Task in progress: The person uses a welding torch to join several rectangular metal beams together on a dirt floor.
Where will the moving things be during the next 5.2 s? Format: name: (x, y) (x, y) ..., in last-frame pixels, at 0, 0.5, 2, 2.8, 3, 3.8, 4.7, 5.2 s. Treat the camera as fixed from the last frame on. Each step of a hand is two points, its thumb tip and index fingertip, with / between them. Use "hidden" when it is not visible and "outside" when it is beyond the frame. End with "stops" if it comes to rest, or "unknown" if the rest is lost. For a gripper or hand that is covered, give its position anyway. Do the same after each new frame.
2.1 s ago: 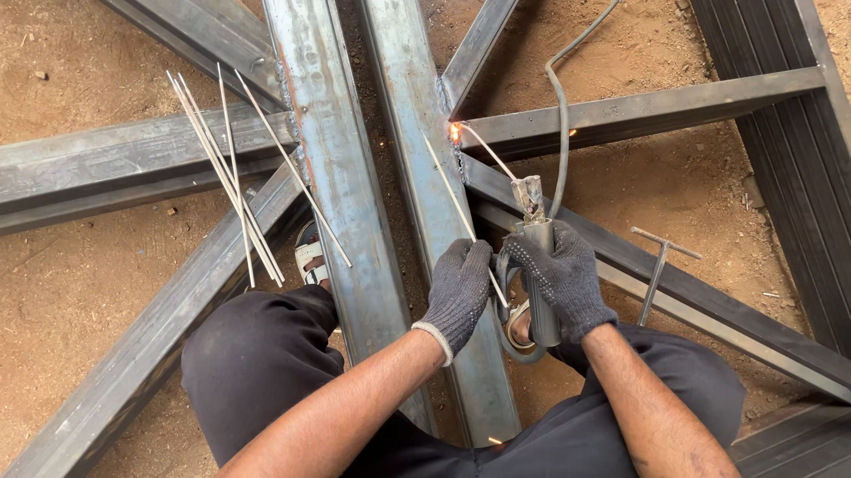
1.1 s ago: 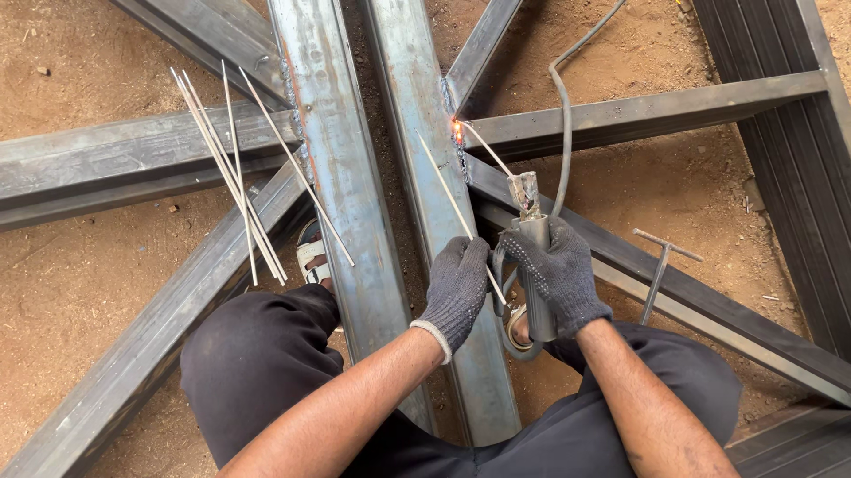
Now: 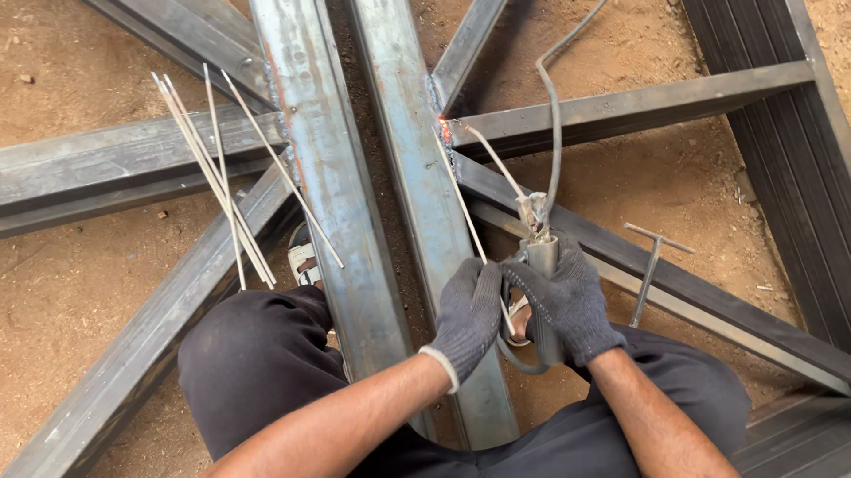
welding electrode holder with cable: (541, 266) (538, 285) stops
thin welding rod: (473, 234) (477, 259) (476, 261) (475, 258) stops
left hand: (493, 259)/(492, 277) (495, 285)/(495, 298) (491, 285)/(493, 299) (490, 283)/(494, 299) stops
right hand: (504, 267)/(530, 258) (505, 289)/(536, 280) (501, 288)/(528, 274) stops

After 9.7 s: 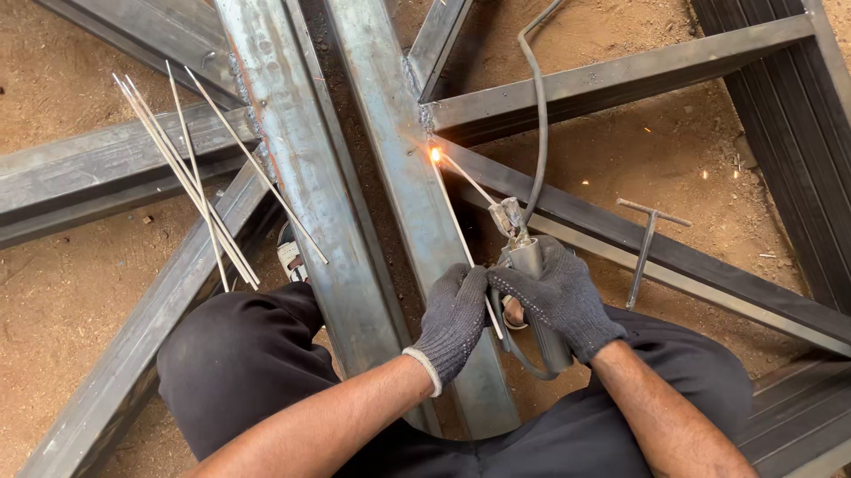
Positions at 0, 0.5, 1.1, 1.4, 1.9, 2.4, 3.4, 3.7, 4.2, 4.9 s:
welding electrode holder with cable: (529, 268) (527, 275) (496, 244) (386, 199) (333, 183) (403, 166) (460, 181) (488, 170) (492, 164) (479, 166)
thin welding rod: (465, 248) (464, 256) (419, 168) (286, 132) (243, 134) (292, 130) (382, 122) (428, 101) (428, 115) (415, 124)
T-shaped metal chipping hammer: (645, 246) (645, 246) (645, 246) (645, 246) (645, 246) (645, 246) (616, 158) (542, 171) (541, 180) (537, 183)
left hand: (480, 269)/(486, 285) (481, 273)/(492, 288) (444, 213)/(460, 226) (319, 173)/(353, 179) (259, 164)/(286, 176) (385, 122)/(385, 124) (408, 151)/(417, 158) (436, 132)/(448, 152) (440, 135)/(452, 158) (429, 126)/(446, 137)
right hand: (494, 273)/(521, 267) (493, 276)/(519, 262) (551, 230)/(534, 230) (475, 202)/(469, 192) (655, 195)/(689, 196) (590, 233)/(617, 236) (597, 194)/(587, 205) (532, 204)/(514, 225) (545, 206)/(527, 221) (541, 204)/(524, 236)

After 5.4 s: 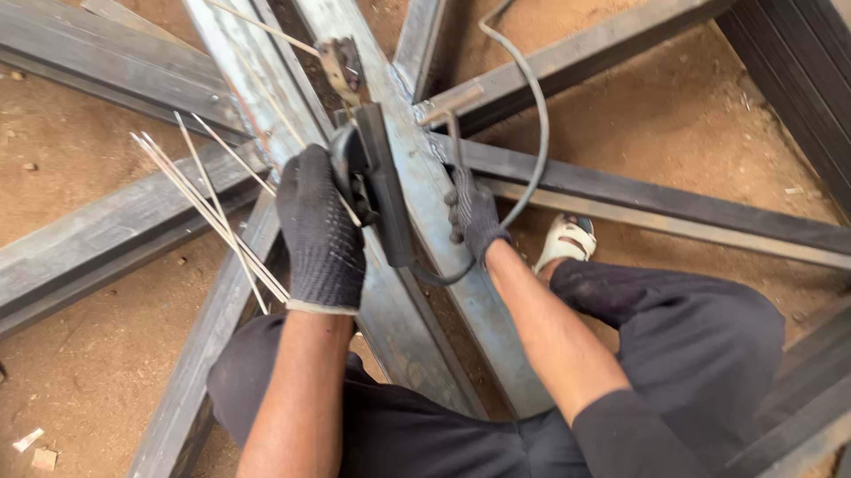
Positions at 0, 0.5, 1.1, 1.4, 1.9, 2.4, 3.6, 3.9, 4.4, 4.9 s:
welding electrode holder with cable: (375, 159) (363, 168) (342, 184) (339, 182) (335, 178) (337, 179) (348, 171) (343, 174) (340, 170) (336, 177)
thin welding rod: (299, 139) (286, 158) (254, 160) (247, 159) (246, 159) (245, 155) (267, 145) (263, 152) (259, 149) (251, 163)
T-shaped metal chipping hammer: (456, 143) (457, 137) (459, 151) (452, 112) (420, 95) (457, 111) (451, 152) (447, 138) (449, 137) (479, 131)
left hand: (310, 151)/(339, 167) (304, 174)/(329, 189) (278, 170)/(307, 184) (269, 175)/(298, 191) (274, 179)/(299, 196) (272, 175)/(303, 186) (289, 165)/(309, 174) (286, 171)/(308, 183) (279, 171)/(306, 185) (273, 176)/(301, 192)
right hand: (463, 172)/(455, 203) (467, 170)/(452, 202) (467, 166)/(453, 198) (460, 140)/(449, 177) (437, 122)/(434, 157) (468, 141)/(455, 176) (466, 181)/(458, 214) (464, 173)/(458, 198) stops

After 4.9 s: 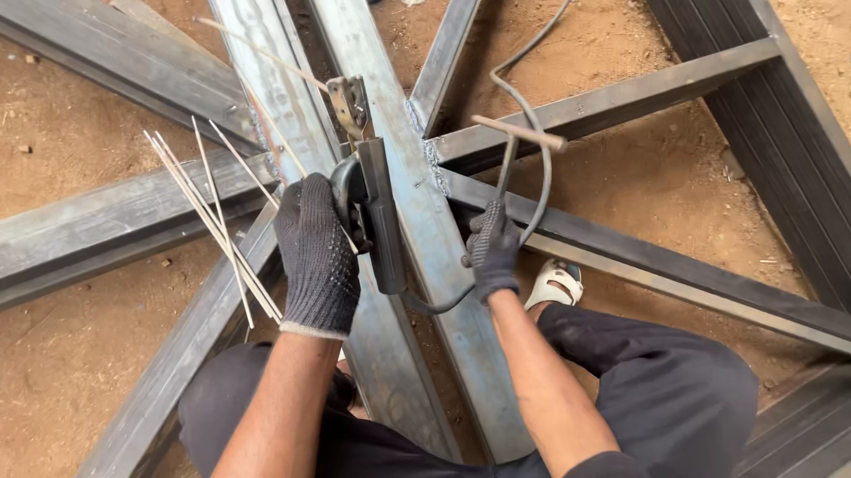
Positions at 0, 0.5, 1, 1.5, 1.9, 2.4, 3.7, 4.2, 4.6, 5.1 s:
welding electrode holder with cable: (375, 191) (369, 196) (363, 200) (364, 196) (370, 195) (374, 210) (389, 213) (397, 240) (399, 247) (489, 272)
thin welding rod: (298, 166) (295, 168) (286, 171) (289, 170) (298, 168) (306, 182) (322, 169) (332, 179) (335, 198) (429, 231)
T-shaped metal chipping hammer: (507, 165) (488, 166) (462, 196) (501, 159) (514, 165) (471, 177) (589, 236) (586, 239) (590, 241) (598, 245)
left hand: (316, 181)/(338, 200) (310, 175)/(333, 192) (306, 172)/(334, 182) (307, 180)/(330, 195) (313, 181)/(338, 197) (322, 185)/(346, 200) (341, 188)/(357, 207) (355, 200)/(369, 216) (358, 217)/(376, 236) (446, 254)/(461, 261)
right hand: (488, 205)/(473, 228) (491, 205)/(477, 231) (474, 228)/(474, 251) (502, 208)/(485, 227) (499, 206)/(493, 217) (475, 213)/(472, 229) (577, 260)/(580, 268) (549, 263)/(561, 264) (578, 218)/(604, 212) (481, 313)/(498, 263)

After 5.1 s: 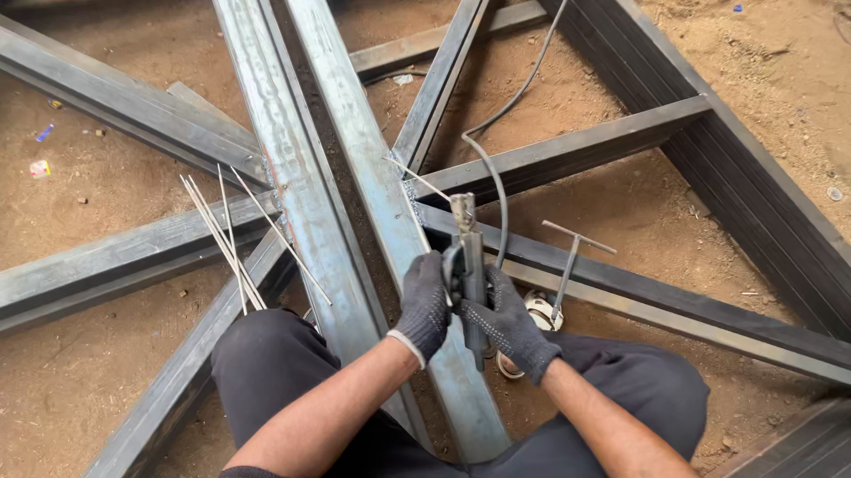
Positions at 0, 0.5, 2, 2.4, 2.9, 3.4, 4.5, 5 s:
welding electrode holder with cable: (472, 272) (478, 238) stops
thin welding rod: (422, 235) (437, 258) stops
left hand: (435, 254)/(449, 263) (449, 279)/(460, 292) stops
right hand: (464, 307)/(481, 267) (480, 274)/(500, 238) stops

